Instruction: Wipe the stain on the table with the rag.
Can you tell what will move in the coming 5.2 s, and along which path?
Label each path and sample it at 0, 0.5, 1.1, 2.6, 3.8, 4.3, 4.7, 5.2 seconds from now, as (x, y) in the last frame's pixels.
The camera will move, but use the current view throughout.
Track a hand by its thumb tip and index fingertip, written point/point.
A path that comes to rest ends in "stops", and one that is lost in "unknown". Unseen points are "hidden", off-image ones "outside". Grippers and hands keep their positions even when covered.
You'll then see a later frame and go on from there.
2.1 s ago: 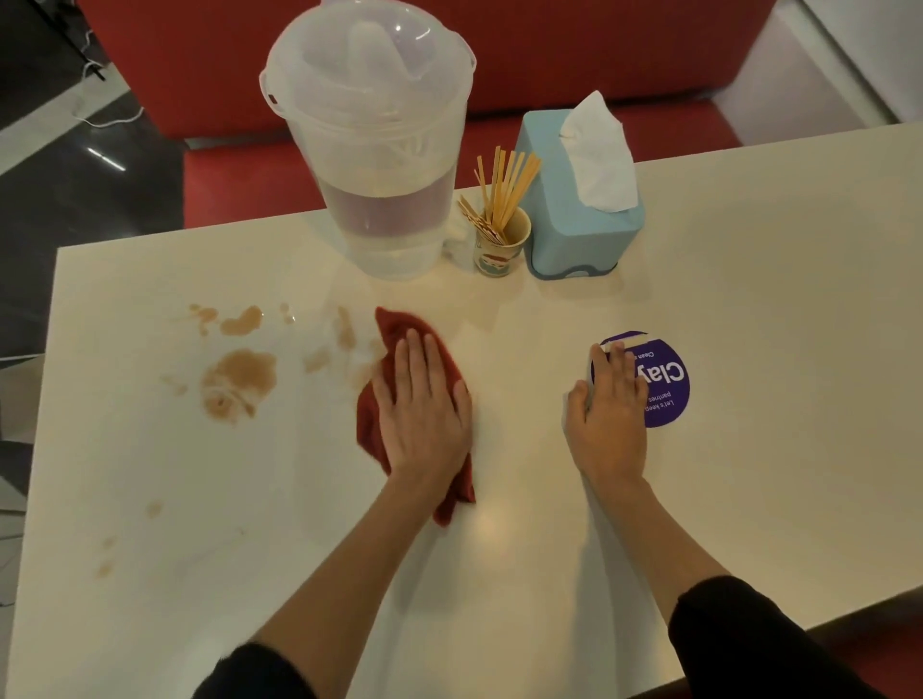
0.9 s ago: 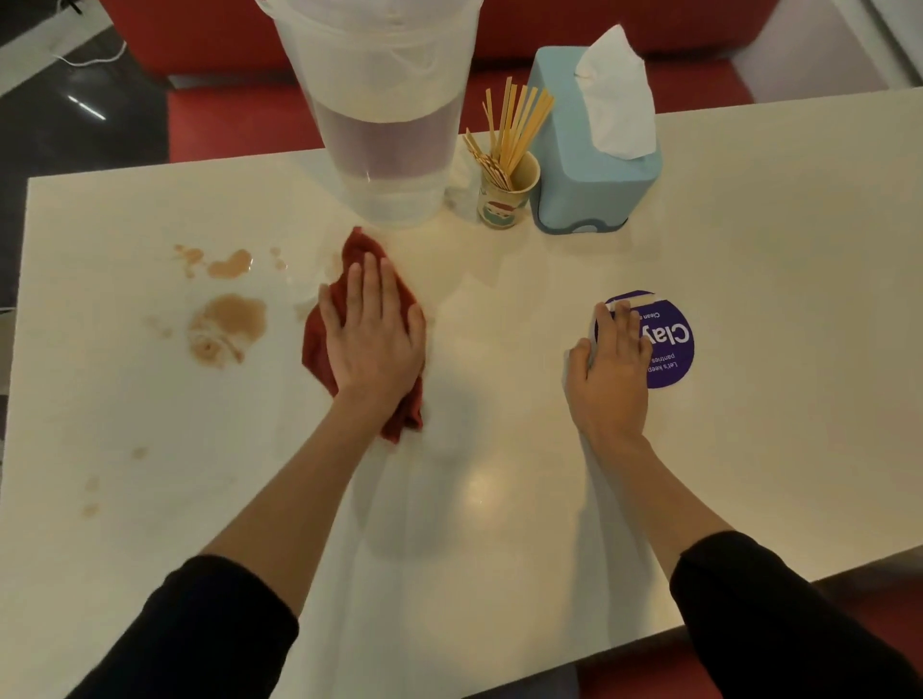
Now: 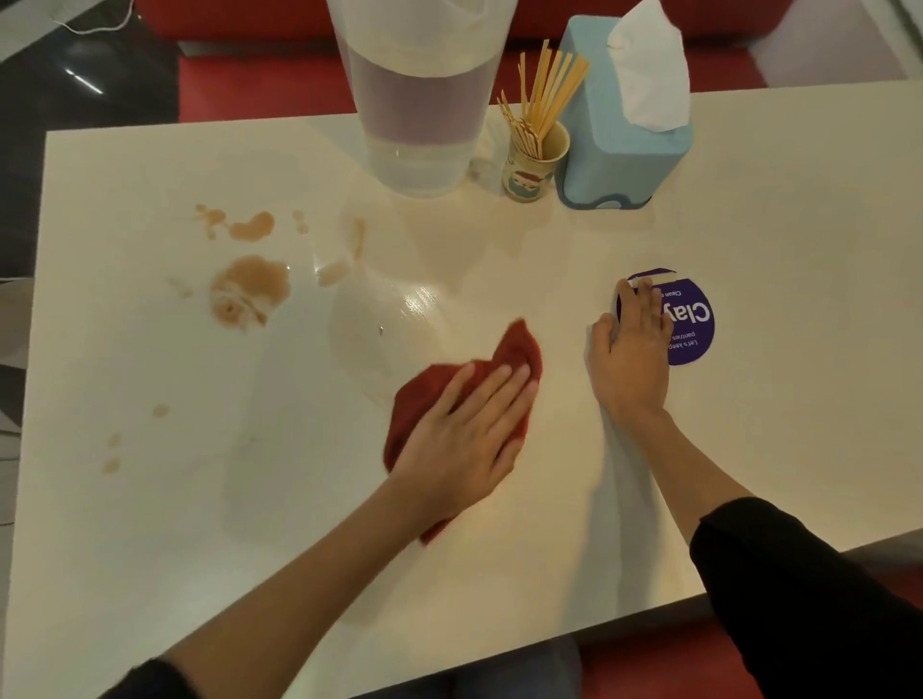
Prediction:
red rag: (460, 422) (416, 342) (473, 324) (436, 384) (420, 333) (351, 294) (318, 339) (271, 232)
left hand: (512, 434)/(517, 379) (480, 344)/(473, 296) (534, 328)/(520, 280) (490, 387)/(496, 342) (484, 332)/(474, 287) (399, 313)/(431, 283) (379, 350)/(389, 302) (330, 219)/(320, 175)
right hand: (613, 315)/(629, 287) (613, 317)/(626, 289) (612, 316)/(625, 287) (612, 317)/(625, 288) (612, 319)/(626, 290) (560, 310)/(574, 261) (459, 302)/(484, 268) (461, 303)/(482, 264)

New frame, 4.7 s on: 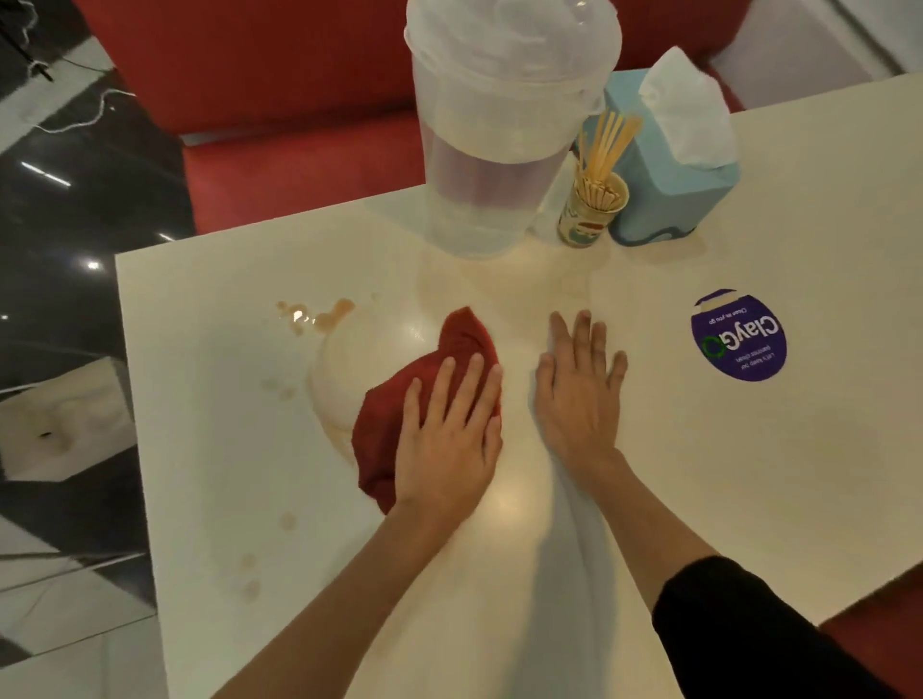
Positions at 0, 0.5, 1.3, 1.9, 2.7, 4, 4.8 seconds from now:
red rag: (424, 417) (352, 317) (343, 275) (346, 298) (407, 369) (574, 453) (533, 373)
left hand: (489, 418)/(484, 368) (410, 295)/(390, 254) (399, 250)/(391, 212) (401, 276)/(395, 237) (471, 356)/(463, 309) (644, 470)/(641, 423) (603, 386)/(612, 339)
right hand: (553, 357)/(562, 318) (553, 356)/(561, 315) (553, 358)/(562, 316) (550, 356)/(561, 315) (561, 349)/(565, 311) (688, 439)/(684, 394) (697, 430)/(691, 393)

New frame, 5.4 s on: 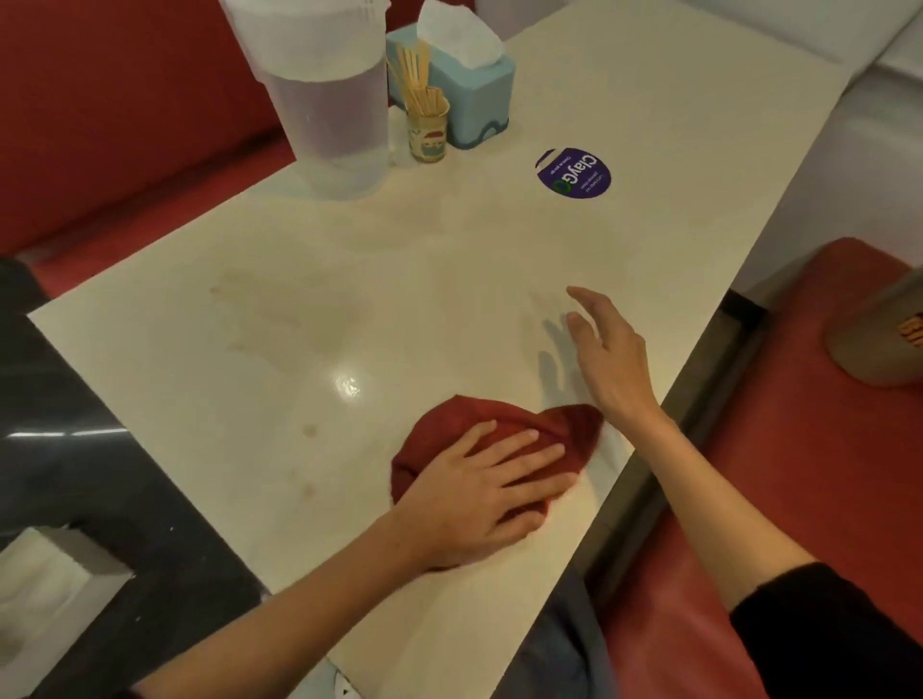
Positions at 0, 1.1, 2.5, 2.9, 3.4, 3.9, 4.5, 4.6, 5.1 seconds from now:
red rag: (483, 468) (469, 437) (461, 520) (396, 397) (443, 376) (297, 314) (347, 296) (298, 294) (255, 386)
left hand: (533, 508)/(561, 469) (165, 364)/(100, 350) (152, 366)/(102, 352) (165, 370)/(117, 347) (112, 290)/(91, 258) (132, 286)/(138, 256) (143, 270)/(165, 243) (144, 271)/(165, 243) (159, 281)/(167, 245)
right hand: (574, 310)/(566, 286) (412, 381)/(469, 350) (405, 473)/(429, 415) (339, 356)/(378, 315) (393, 340)/(420, 299) (240, 295)/(265, 249) (301, 272)/(342, 235) (250, 275)/(291, 235) (220, 361)/(261, 313)

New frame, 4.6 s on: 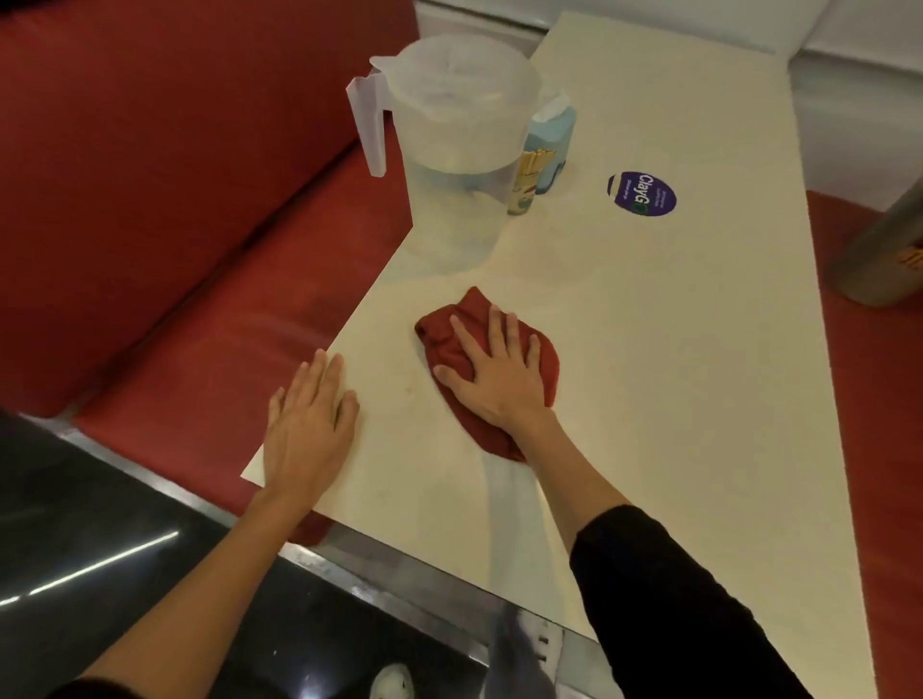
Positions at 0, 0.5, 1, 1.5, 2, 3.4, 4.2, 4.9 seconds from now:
red rag: (489, 370) (522, 469) (467, 399) (413, 454) (393, 390) (452, 417) (626, 312) (622, 361)
left hand: (348, 392)/(334, 357) (346, 397)/(332, 359) (333, 382)/(326, 351) (453, 401)/(411, 360) (429, 354)/(369, 319) (511, 405)/(493, 342) (684, 305)/(664, 262) (683, 350)/(654, 303)
right hand: (441, 366)/(457, 316) (474, 458)/(485, 400) (411, 382)/(452, 335) (543, 430)/(551, 390) (568, 417)/(577, 376) (570, 414)/(575, 375) (723, 367)/(717, 347) (777, 421)/(779, 391)

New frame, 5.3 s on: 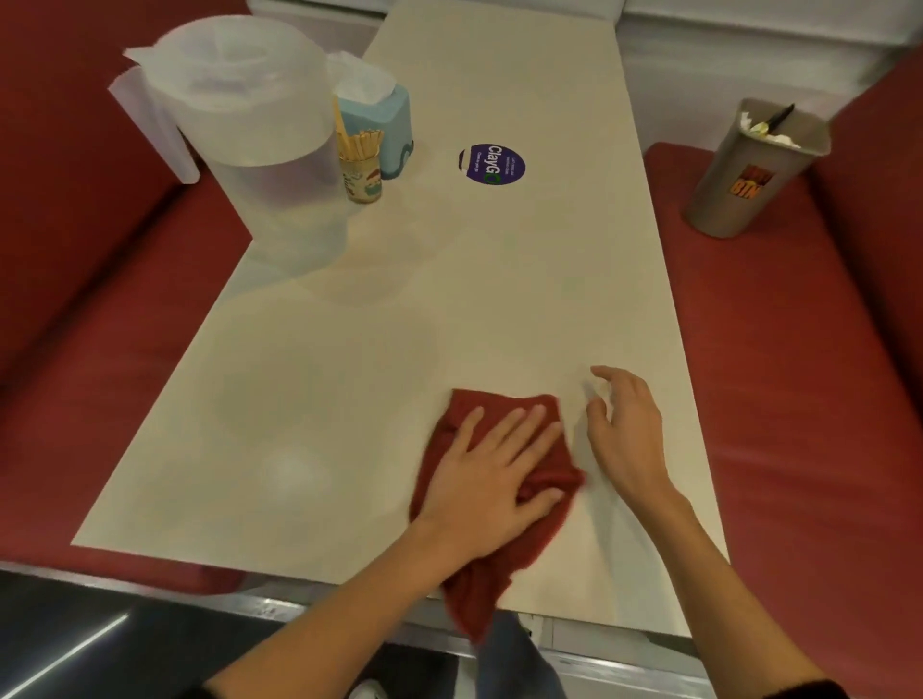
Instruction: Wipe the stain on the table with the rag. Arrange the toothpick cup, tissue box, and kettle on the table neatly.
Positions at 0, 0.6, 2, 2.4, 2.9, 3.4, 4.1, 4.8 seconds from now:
red rag: (493, 493) (445, 408) (327, 513) (327, 488) hidden hidden hidden hidden
paper cup of toothpicks: (362, 174) (362, 174) (362, 174) (362, 174) (362, 174) (381, 166) (526, 193) (530, 199)
left hand: (552, 489)/(543, 429) (500, 377)/(445, 332) (361, 432)/(376, 405) (413, 268)/(400, 249) (387, 208)/(337, 183) (400, 189)/(377, 159) (521, 223)/(520, 177) (487, 31)/(484, 32)
right hand: (600, 400)/(593, 369) (613, 461)/(607, 429) (518, 430)/(489, 410) (499, 282)/(473, 271) (407, 184)/(396, 162) (377, 173)/(384, 154) (522, 196)/(534, 178) (571, 18)/(557, 5)

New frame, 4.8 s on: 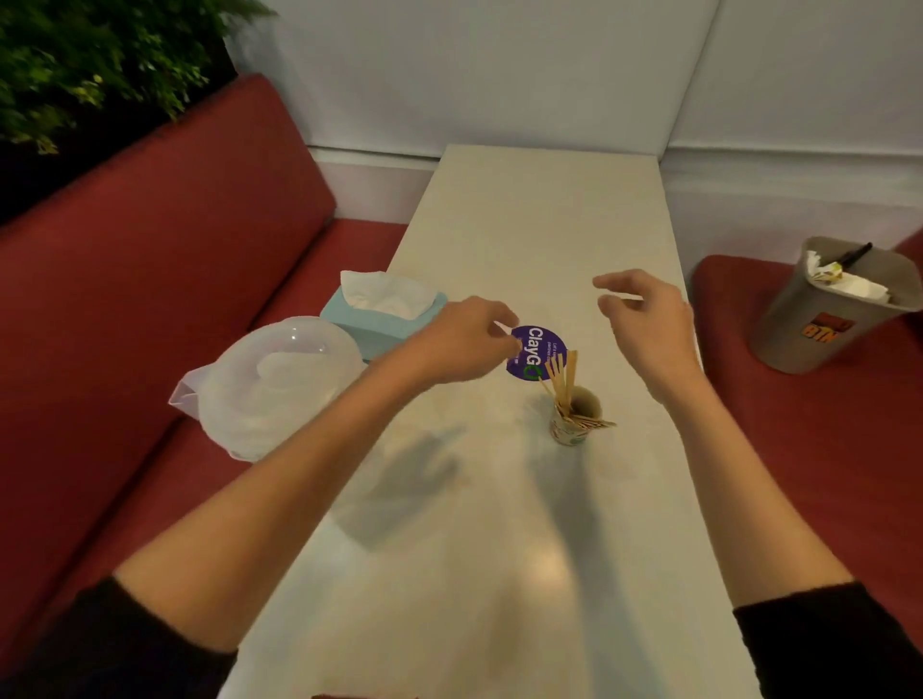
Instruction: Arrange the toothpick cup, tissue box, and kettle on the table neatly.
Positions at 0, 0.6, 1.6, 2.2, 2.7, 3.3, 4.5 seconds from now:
light blue tissue box: (382, 317) (382, 317) (413, 292) (549, 315) (575, 347) stops
clear plastic water pitcher (kettle): (281, 392) (281, 392) (281, 392) (281, 392) (281, 392) (281, 392) (343, 389)
left hand: (520, 340)/(518, 320) (303, 264)/(308, 261) (338, 296)/(368, 278) (475, 320)/(491, 316) (503, 355)/(519, 346) (484, 255)/(493, 234) (243, 309)/(265, 346)
right hand: (610, 300)/(595, 280) (454, 309)/(454, 300) (463, 293)/(473, 291) (605, 322)/(609, 309) (632, 359)/(634, 341) (596, 235)/(584, 209) (332, 455)/(391, 366)

